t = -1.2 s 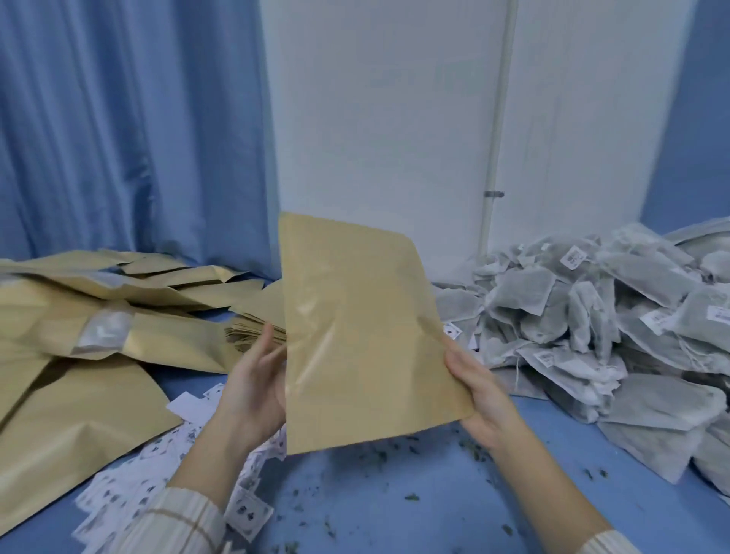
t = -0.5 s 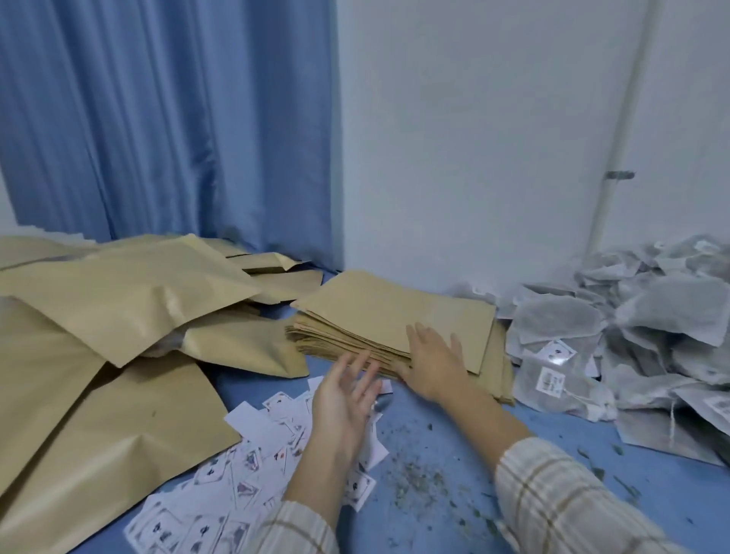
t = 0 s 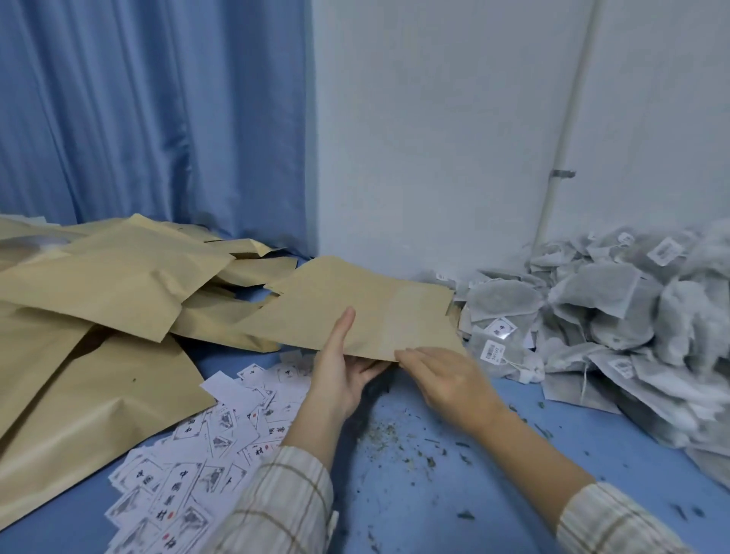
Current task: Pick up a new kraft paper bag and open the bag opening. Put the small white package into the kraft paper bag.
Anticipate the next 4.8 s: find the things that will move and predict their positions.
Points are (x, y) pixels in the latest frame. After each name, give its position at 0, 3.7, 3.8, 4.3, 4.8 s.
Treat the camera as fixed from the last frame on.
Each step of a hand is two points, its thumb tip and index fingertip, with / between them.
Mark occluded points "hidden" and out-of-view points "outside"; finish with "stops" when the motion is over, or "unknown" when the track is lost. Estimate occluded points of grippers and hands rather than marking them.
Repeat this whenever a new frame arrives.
kraft paper bag: (354, 314) (555, 532) (554, 541) (624, 525) (578, 499)
left hand: (360, 315)/(362, 318) (590, 447)/(597, 426) (585, 439)/(592, 421) (649, 444)/(637, 421) (607, 429)/(597, 406)
right hand: (415, 356)/(405, 350) (589, 455)/(598, 462) (621, 448)/(628, 457) outside outside

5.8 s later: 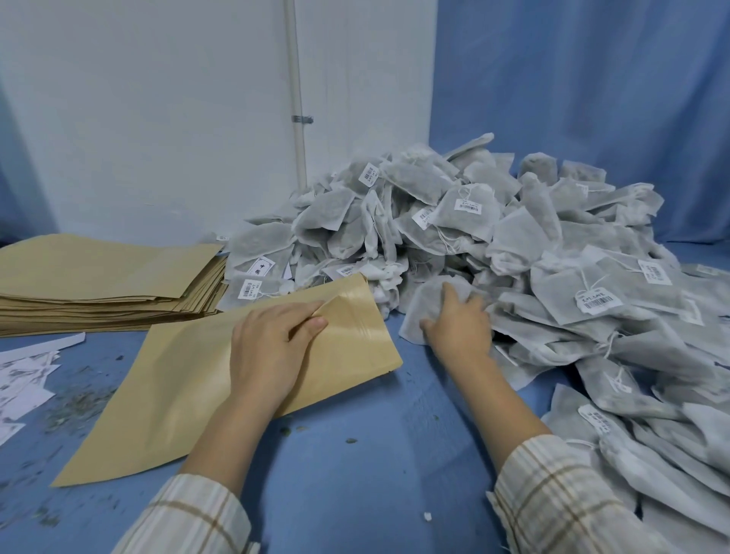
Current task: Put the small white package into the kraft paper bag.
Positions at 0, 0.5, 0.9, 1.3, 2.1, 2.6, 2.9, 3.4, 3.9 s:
kraft paper bag: (234, 377) (237, 375) (196, 388) (192, 388) (225, 365) (244, 353) (233, 354) (220, 368) (185, 391)
small white sachet: hidden hidden hidden (378, 290) (378, 290) (388, 291) (393, 292) hidden hidden
left hand: (319, 311)/(325, 298) (319, 310)/(324, 299) (284, 302)/(286, 291) (284, 302)/(283, 290) (303, 306)/(308, 292) (313, 303)/(321, 290) (308, 295)/(312, 282) (305, 302)/(305, 288) (283, 308)/(282, 294)
right hand: (426, 318)/(447, 288) (361, 330)/(361, 334) (377, 280)/(379, 259) (405, 249)/(405, 282) (333, 321)/(325, 321) (344, 303)/(346, 305) (375, 305)/(391, 273) (340, 308)/(332, 297) (355, 318)/(367, 282)

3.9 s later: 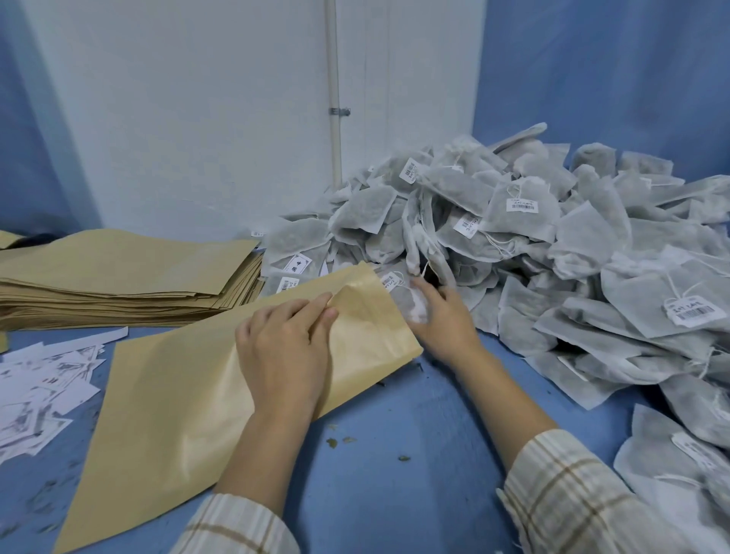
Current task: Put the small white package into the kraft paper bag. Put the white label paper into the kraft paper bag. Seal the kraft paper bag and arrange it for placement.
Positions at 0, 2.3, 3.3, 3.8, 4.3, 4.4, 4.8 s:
kraft paper bag: (228, 394) outside outside outside outside outside (198, 218)
left hand: (328, 309)/(326, 293) outside outside outside (79, 324)/(65, 241) (88, 376)/(57, 222) (187, 253)/(166, 143)
right hand: (398, 320)/(411, 282) (72, 339)/(78, 339) (73, 372)/(84, 374) (62, 332)/(21, 335) unknown

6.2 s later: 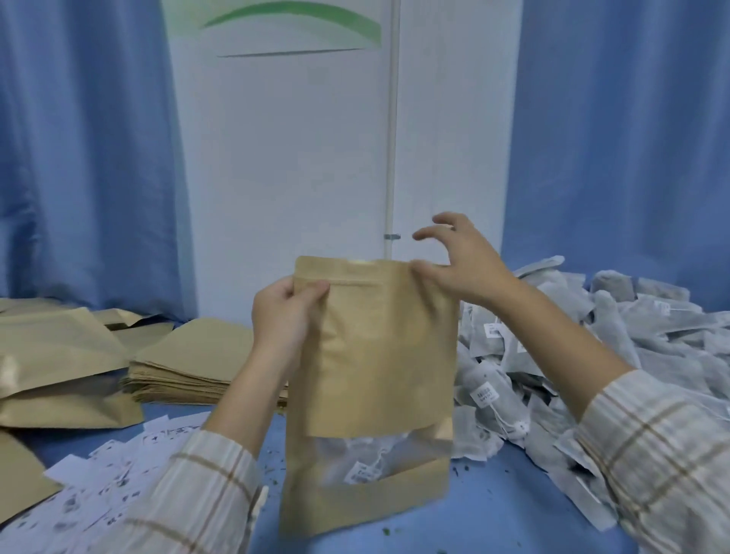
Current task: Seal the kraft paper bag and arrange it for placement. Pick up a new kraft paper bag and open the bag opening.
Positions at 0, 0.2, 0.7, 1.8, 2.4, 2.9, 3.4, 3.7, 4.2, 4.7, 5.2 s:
kraft paper bag: (371, 388) (392, 375) (386, 373) (375, 392) (365, 347) (313, 375) (262, 324) outside outside stops
kraft paper bag: (203, 348) (203, 348) (203, 348) (203, 348) (203, 348) (203, 348) (203, 348) (203, 348) (203, 348) (228, 371) (277, 351)
left hand: (325, 281)/(328, 288) (361, 273)/(362, 294) (340, 276)/(327, 316) (318, 275)/(306, 313) (364, 365)/(349, 328) (319, 366)/(341, 372) (223, 392)/(197, 394) (165, 369)/(188, 364) (209, 392)/(215, 400) (224, 398)/(221, 381) (219, 399)/(273, 339)
right hand: (411, 257)/(407, 238) (346, 225)/(369, 259) (355, 238)/(397, 275) (412, 237)/(446, 283) (430, 203)/(431, 263) (408, 372)/(395, 371) (313, 382)/(320, 361) (71, 266)/(119, 312) (224, 392)/(245, 362) (278, 417)/(272, 407) (355, 322)/(326, 332)

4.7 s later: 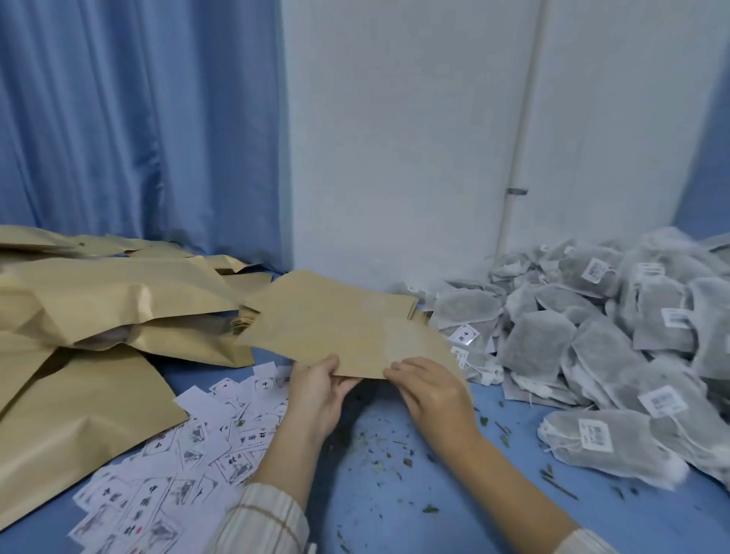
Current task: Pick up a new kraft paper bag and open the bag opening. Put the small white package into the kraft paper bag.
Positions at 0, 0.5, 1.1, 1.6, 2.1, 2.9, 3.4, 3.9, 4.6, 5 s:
kraft paper bag: (348, 328) (476, 337) (477, 495) (492, 540) (483, 531) (486, 515) outside outside (449, 539) (467, 540)
small white sachet: (610, 445) (610, 445) (610, 445) (610, 445) (610, 445) (610, 445) (610, 445) (610, 445) (580, 430) (553, 411)
left hand: (337, 355)/(333, 336) (348, 359)/(415, 297) (535, 443)/(504, 430) (498, 427)/(509, 465) (490, 441)/(487, 458) (533, 444)/(529, 438) (596, 461)/(577, 454) (499, 426)/(496, 407) (479, 430)/(474, 408) (492, 428)/(485, 407)
right hand: (394, 385)/(389, 373) (534, 284)/(491, 295) (508, 453)/(502, 446) (496, 460)/(495, 460) (528, 449)/(530, 452) (505, 463)/(511, 469) unknown

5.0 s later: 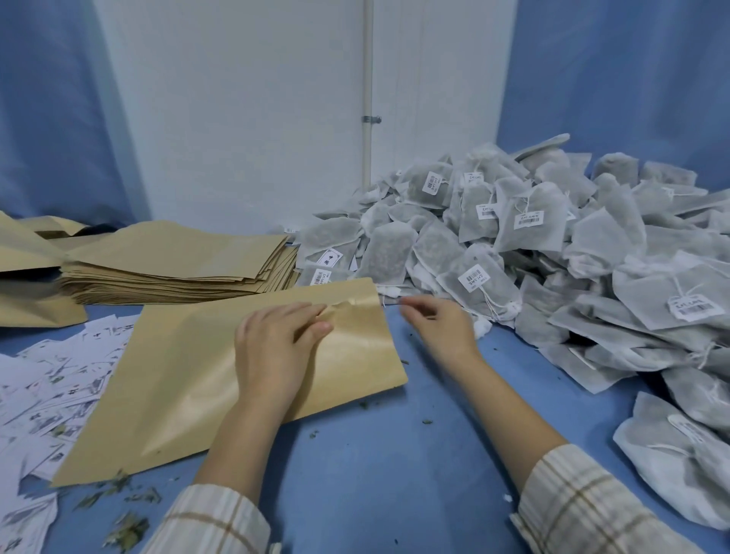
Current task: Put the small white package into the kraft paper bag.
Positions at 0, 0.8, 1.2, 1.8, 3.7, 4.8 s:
kraft paper bag: (234, 377) (285, 361) (260, 373) (261, 371) (298, 359) (299, 354)
small white sachet: (484, 286) (484, 286) (461, 302) (423, 311) hidden hidden
left hand: (326, 316)/(323, 302) (370, 328)/(370, 308) (352, 324)/(349, 305) (353, 319)/(351, 301) (379, 317)/(376, 305) (388, 316)/(388, 301)
right hand: (403, 308)/(393, 305) (393, 325)/(395, 327) (471, 311)/(484, 282) (409, 322)/(401, 305) (382, 341)/(367, 338) unknown

